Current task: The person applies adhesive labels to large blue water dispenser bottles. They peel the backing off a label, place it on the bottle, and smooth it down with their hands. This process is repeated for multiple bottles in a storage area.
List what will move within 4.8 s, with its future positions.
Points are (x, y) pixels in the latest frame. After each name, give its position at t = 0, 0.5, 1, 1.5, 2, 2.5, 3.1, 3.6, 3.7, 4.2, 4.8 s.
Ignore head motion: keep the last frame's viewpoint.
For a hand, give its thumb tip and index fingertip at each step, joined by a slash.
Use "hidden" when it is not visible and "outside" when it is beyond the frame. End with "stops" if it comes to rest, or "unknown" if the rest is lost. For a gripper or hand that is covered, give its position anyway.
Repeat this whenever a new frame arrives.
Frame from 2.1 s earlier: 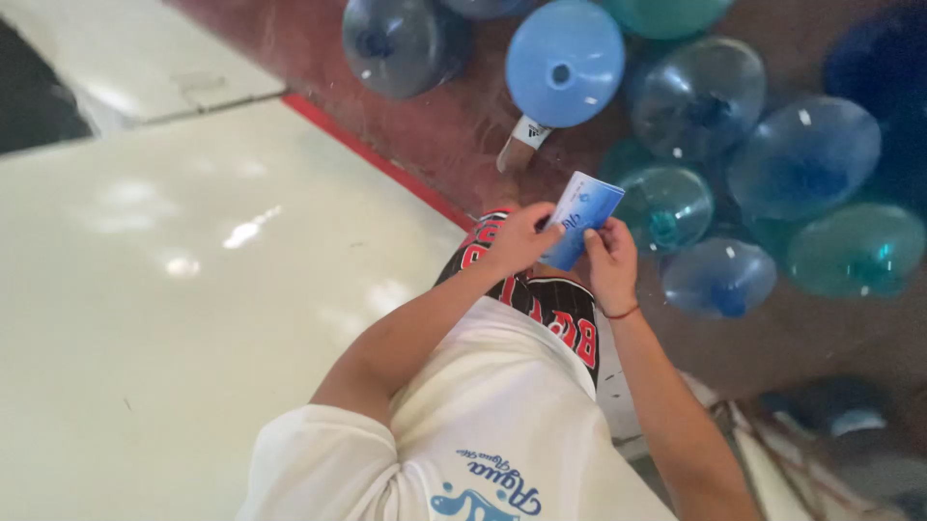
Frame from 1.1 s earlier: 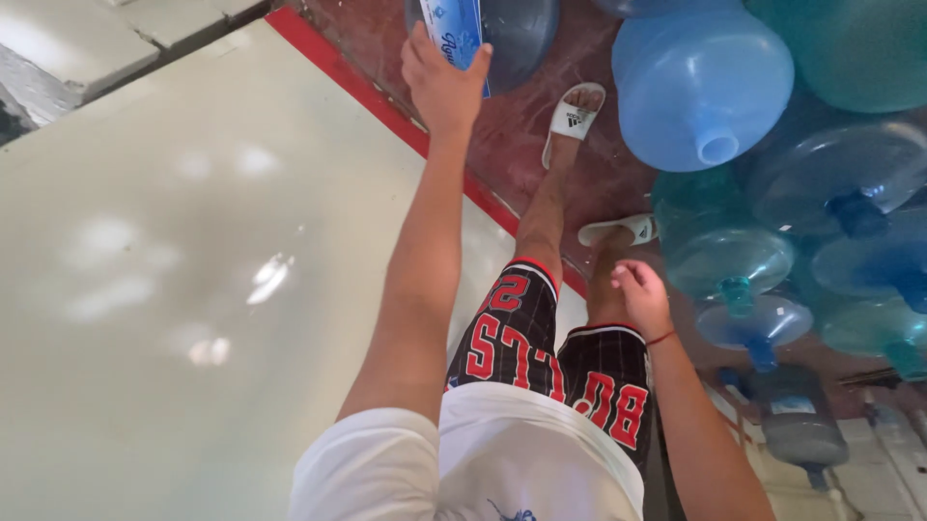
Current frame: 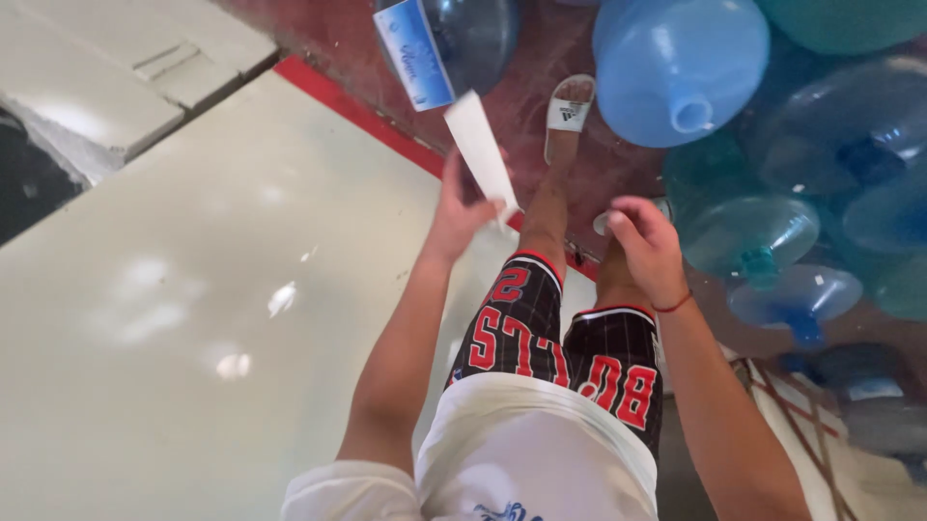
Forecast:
blue Agua label: (481, 152) (706, 368) (825, 490) (852, 508) (866, 500) (855, 496) (857, 494) (914, 487) outside (843, 405) (860, 392)
white label backing paper: hidden hidden hidden hidden hidden hidden hidden hidden hidden (854, 445) (639, 395)
left hand: (511, 208)/(477, 137) (748, 393)/(761, 327) outside/(884, 490) outside outside outside/(879, 508) outside/(878, 502) outside outside (860, 418)/(850, 418) (819, 418)/(824, 417)
right hand: (615, 216)/(614, 202) (730, 344)/(730, 343) (844, 467)/(845, 466) (857, 492)/(854, 488) (855, 494)/(859, 497) (851, 498)/(851, 506) (848, 506)/(847, 511) (877, 509)/(876, 509) (886, 510)/(888, 511) (818, 448)/(819, 445) (636, 394)/(625, 404)

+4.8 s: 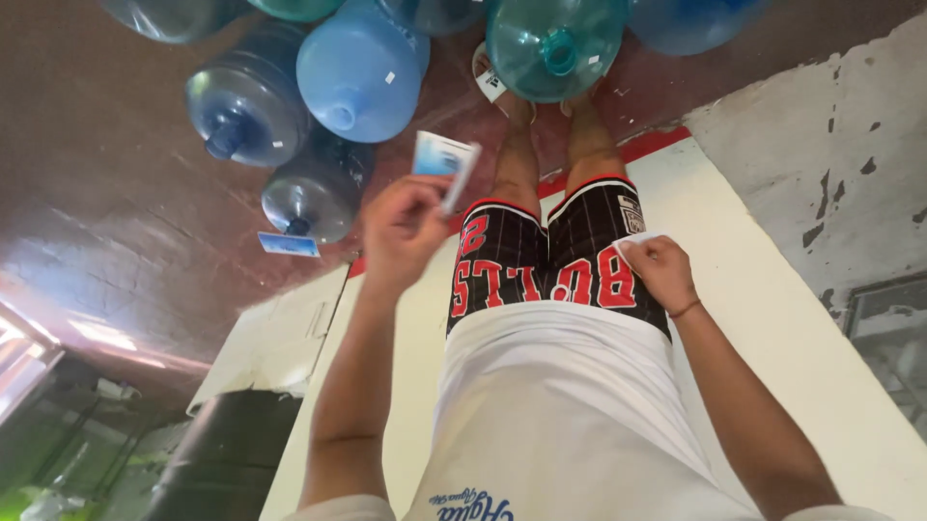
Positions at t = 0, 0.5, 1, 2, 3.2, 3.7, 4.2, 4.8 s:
blue Agua label: (445, 164) (578, 218) (627, 200) (607, 266) (692, 81) (648, 84) (627, 84) (604, 65)
white label backing paper: (634, 243) (716, 209) hidden hidden hidden hidden hidden hidden
green water bottle: (555, 41) (555, 41) (555, 41) (555, 41) (553, 68) (563, 88) (559, 99) (556, 56)
left hand: (447, 212)/(440, 211) (572, 256)/(572, 251) (617, 243)/(614, 239) (624, 288)/(628, 284) (573, 166)/(560, 172) (578, 182)/(573, 182) (580, 189)/(573, 190) (553, 101)/(549, 102)
right hand: (624, 247)/(634, 262) (729, 176)/(698, 218) (723, 130)/(705, 159) (582, 259)/(572, 260) (734, 95)/(737, 99) (678, 104)/(686, 104) (654, 99)/(663, 99) (624, 82)/(633, 86)

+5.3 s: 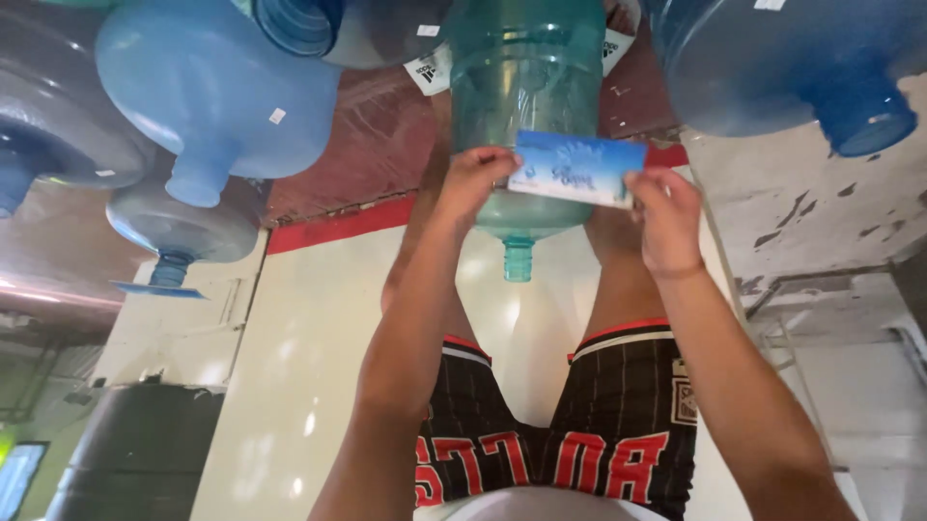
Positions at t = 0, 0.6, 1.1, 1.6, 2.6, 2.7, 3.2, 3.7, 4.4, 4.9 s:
blue Agua label: (577, 168) (543, 106) (540, 106) (539, 109) (528, 108) (537, 117) (537, 120) (525, 117) (518, 117) (517, 112)
white label backing paper: hidden hidden hidden hidden (563, 79) (601, 100) (603, 101) (546, 98) hidden hidden
left hand: (520, 163)/(519, 158) (497, 104)/(488, 112) (495, 106)/(485, 114) (496, 108)/(489, 110) (526, 187)/(503, 159) (524, 190)/(504, 160) stops
right hand: (628, 175)/(635, 180) (585, 106)/(592, 114) (580, 108)/(587, 118) (577, 108)/(584, 119) (568, 80)/(559, 74) (606, 96)/(602, 90) (605, 91)/(600, 94) (555, 88)/(553, 86) (505, 136)/(524, 87) (502, 118)/(526, 41)

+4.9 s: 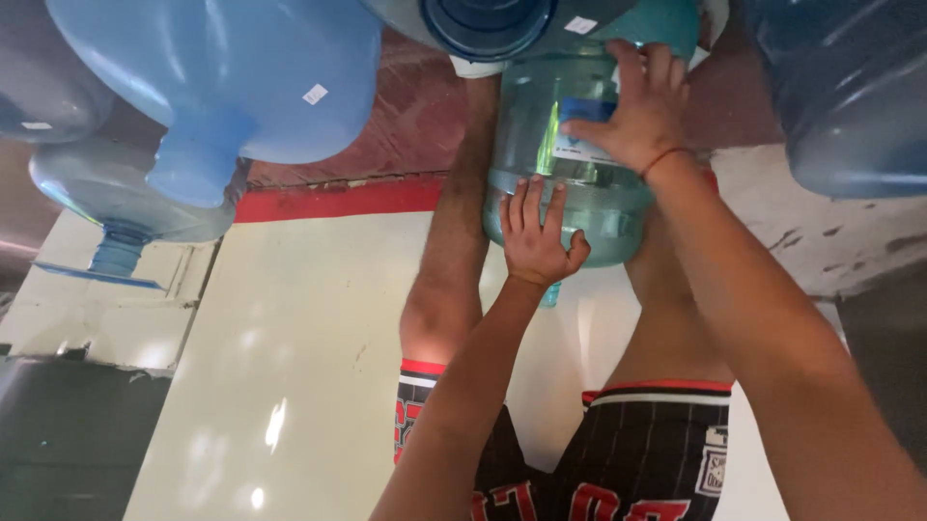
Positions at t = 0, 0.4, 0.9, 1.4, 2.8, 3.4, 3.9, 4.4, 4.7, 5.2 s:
blue Agua label: (587, 130) (597, 144) (599, 132) (615, 137) (579, 146) stops
white label backing paper: hidden (622, 72) (634, 88) (669, 118) (620, 254) (586, 418) (528, 518) outside outside hidden
left hand: (578, 228)/(561, 188) (579, 232)/(561, 190) (577, 231)/(558, 189) (574, 231)/(557, 189) (587, 257)/(583, 216) (575, 430)/(587, 430) outside outside outside (386, 506)/(369, 459)
right hand: (562, 132)/(610, 44) (564, 118)/(620, 39) (575, 136)/(645, 62) (608, 141)/(690, 85) (619, 245)/(626, 238) (590, 425)/(587, 366) (523, 467)/(518, 448) outside (462, 505)/(450, 484) (511, 267)/(506, 274)

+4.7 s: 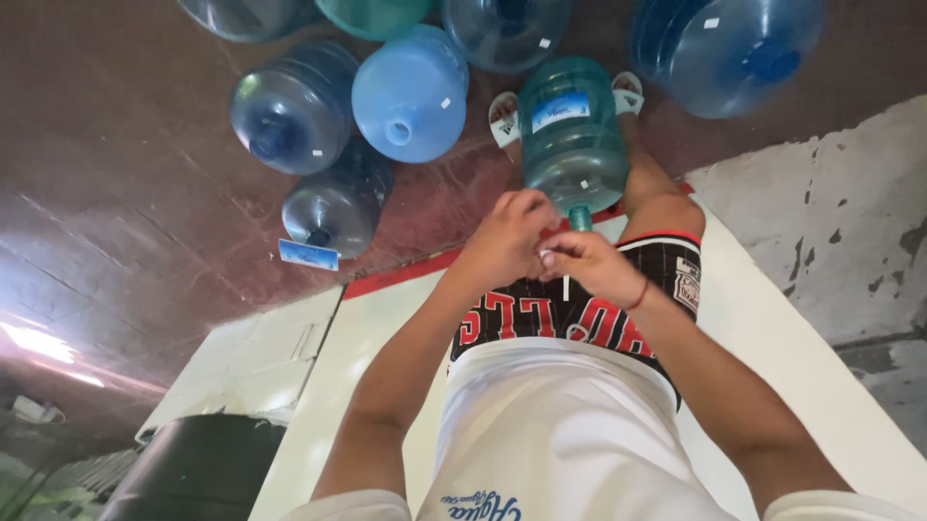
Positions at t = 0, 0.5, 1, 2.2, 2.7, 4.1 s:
blue Agua label: (561, 111) (561, 111) (561, 111) (582, 64) (599, 29) hidden
green water bottle: (571, 136) (571, 136) (571, 136) (577, 111) (589, 88) (772, 51)
translucent blue water bottle: (727, 49) (727, 49) (727, 49) (727, 49) (739, 38) (875, 214)
left hand: (536, 269)/(550, 227) (500, 210)/(490, 175) (465, 222)/(448, 200) (532, 132)/(518, 127) (588, 163)/(580, 159) (741, 99)/(712, 105)
right hand: (543, 258)/(534, 247) (553, 214)/(551, 221) unknown

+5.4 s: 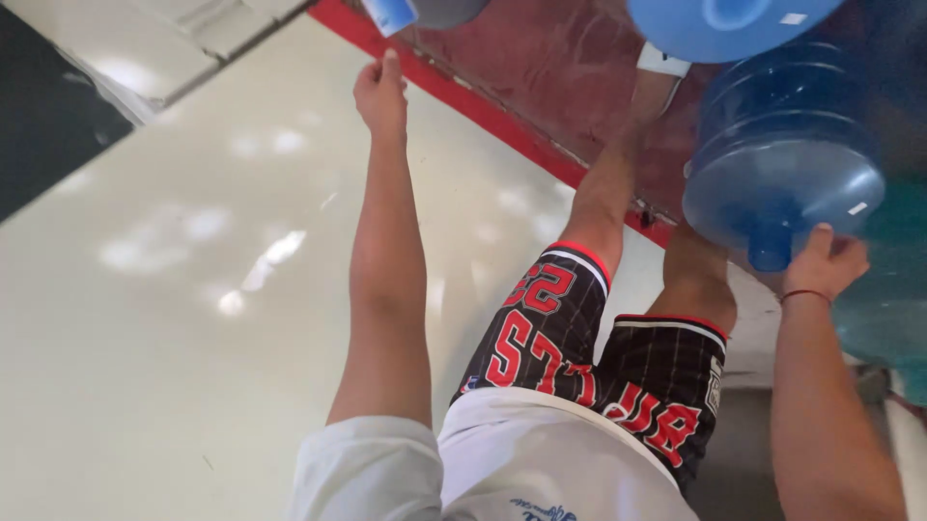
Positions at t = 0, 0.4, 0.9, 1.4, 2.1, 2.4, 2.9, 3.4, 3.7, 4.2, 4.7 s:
translucent blue water bottle: (782, 159) (783, 157) (793, 168) (804, 200) stops
blue Agua label: hidden hidden outside (593, 127) (825, 403) (857, 431) (856, 441) (822, 427) (824, 430) (860, 414) (915, 418)
left hand: (391, 54)/(397, 72) (388, 13)/(387, 22) outside (541, 169)/(522, 153) (882, 430)/(858, 419) (912, 458)/(893, 452) (901, 470)/(886, 462) (856, 454)/(844, 445) (848, 449)/(834, 439) (871, 459)/outside (897, 477)/(921, 482)
right hand: (827, 224)/(834, 237) (827, 196)/(835, 200) (815, 213)/(811, 221) (738, 207)/(733, 189) (883, 402)/(868, 388) (882, 431)/(882, 423) (879, 439)/(885, 440) (850, 429)/(847, 436) (858, 445)/(864, 451) (858, 445)/(842, 447) (880, 454)/(864, 455)

